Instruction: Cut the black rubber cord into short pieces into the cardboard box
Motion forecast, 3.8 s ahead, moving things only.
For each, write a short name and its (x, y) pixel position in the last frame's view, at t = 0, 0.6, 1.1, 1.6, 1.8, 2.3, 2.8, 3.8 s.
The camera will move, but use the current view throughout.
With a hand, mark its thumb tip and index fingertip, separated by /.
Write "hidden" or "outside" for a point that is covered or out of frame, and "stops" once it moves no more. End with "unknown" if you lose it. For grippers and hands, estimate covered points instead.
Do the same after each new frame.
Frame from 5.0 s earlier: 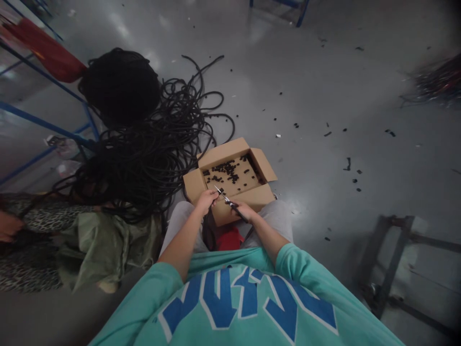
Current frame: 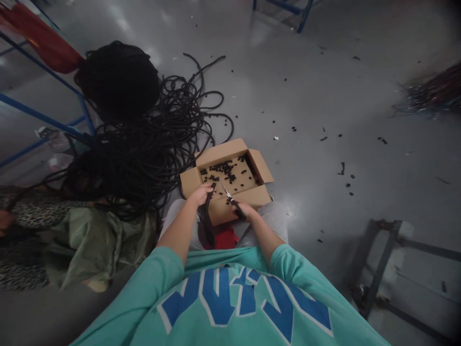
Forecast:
black rubber cord strands: (205, 209) (204, 213) (204, 219) (203, 220) (202, 220) (203, 216) stops
left hand: (215, 189)/(216, 186) (220, 191)/(218, 195) (226, 190)/(224, 190) (221, 190)/(222, 192) (224, 191)/(221, 195) (222, 189)/(220, 193) (217, 188)/(217, 187) (220, 191)/(217, 195)

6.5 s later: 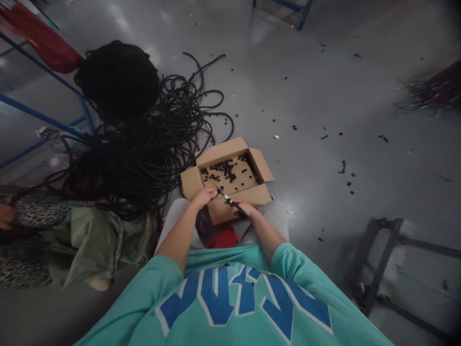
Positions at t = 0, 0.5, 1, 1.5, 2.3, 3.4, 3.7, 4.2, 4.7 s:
black-handled scissors: (230, 202) (233, 200) (230, 202) (230, 203) (229, 202) (236, 208) (236, 211) (241, 201) (244, 205)
black rubber cord strands: (203, 214) (206, 208) (206, 210) (205, 211) (201, 212) (202, 221) (201, 225) (198, 218) (194, 197)
left hand: (219, 192)/(217, 197) (217, 188)/(216, 188) (220, 192)/(216, 192) (218, 191)/(215, 191) (219, 193)/(217, 194) (221, 198)/(217, 202) (220, 200)/(215, 205) (209, 191)/(206, 196) (202, 181)/(201, 187)
right hand: (231, 211)/(225, 203) (232, 210)/(226, 200) (232, 213)/(224, 202) (229, 213)/(224, 204) (229, 213)/(224, 205) (234, 219)/(230, 211) (234, 222)/(231, 214) (236, 206)/(238, 201) (239, 209)/(239, 208)

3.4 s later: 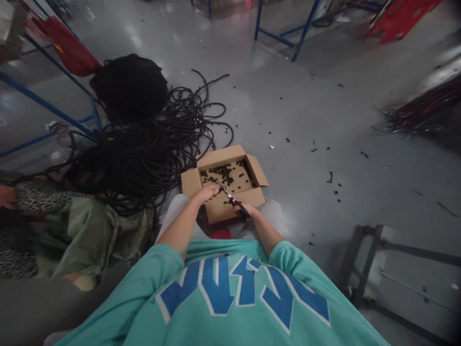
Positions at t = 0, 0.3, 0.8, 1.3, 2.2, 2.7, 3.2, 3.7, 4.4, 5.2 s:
black-handled scissors: (233, 200) (233, 203) (239, 195) (241, 199) (238, 195) (231, 200) (228, 206) (229, 187) (224, 187) (224, 183)
black rubber cord strands: (202, 210) (201, 213) (198, 208) (196, 189) (189, 192) (183, 202) (175, 211) (194, 189) (204, 189) (205, 171)
left hand: (221, 191)/(217, 194) (219, 192)/(215, 196) (210, 185)/(207, 189) (204, 175)/(203, 181) (191, 173)/(191, 177) (184, 182)/(183, 184) (174, 191)/(174, 193) (195, 172)/(193, 176) (211, 172)/(209, 171) (211, 174)/(207, 171)
right hand: (231, 209)/(228, 204) (231, 212)/(229, 205) (234, 199)/(235, 196) (236, 201)/(236, 202) (233, 201)/(234, 198) (225, 205)/(227, 202) (221, 213)/(224, 208) (224, 189)/(226, 187) (221, 188)/(221, 187) (221, 193)/(219, 180)

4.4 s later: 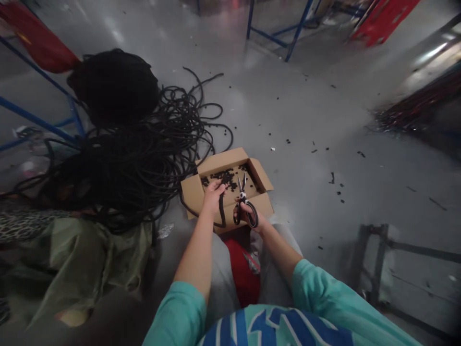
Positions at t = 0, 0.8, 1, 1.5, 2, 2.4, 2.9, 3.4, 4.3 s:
black rubber cord strands: (221, 205) (219, 183) (222, 184) (222, 185) (221, 185) (222, 186) (220, 188) (223, 190) (216, 204)
right hand: (242, 203)/(237, 200) (240, 207)/(234, 192) (240, 207)/(234, 191) (240, 208)/(234, 191) (240, 207)/(233, 196) (239, 209)/(233, 201) stops

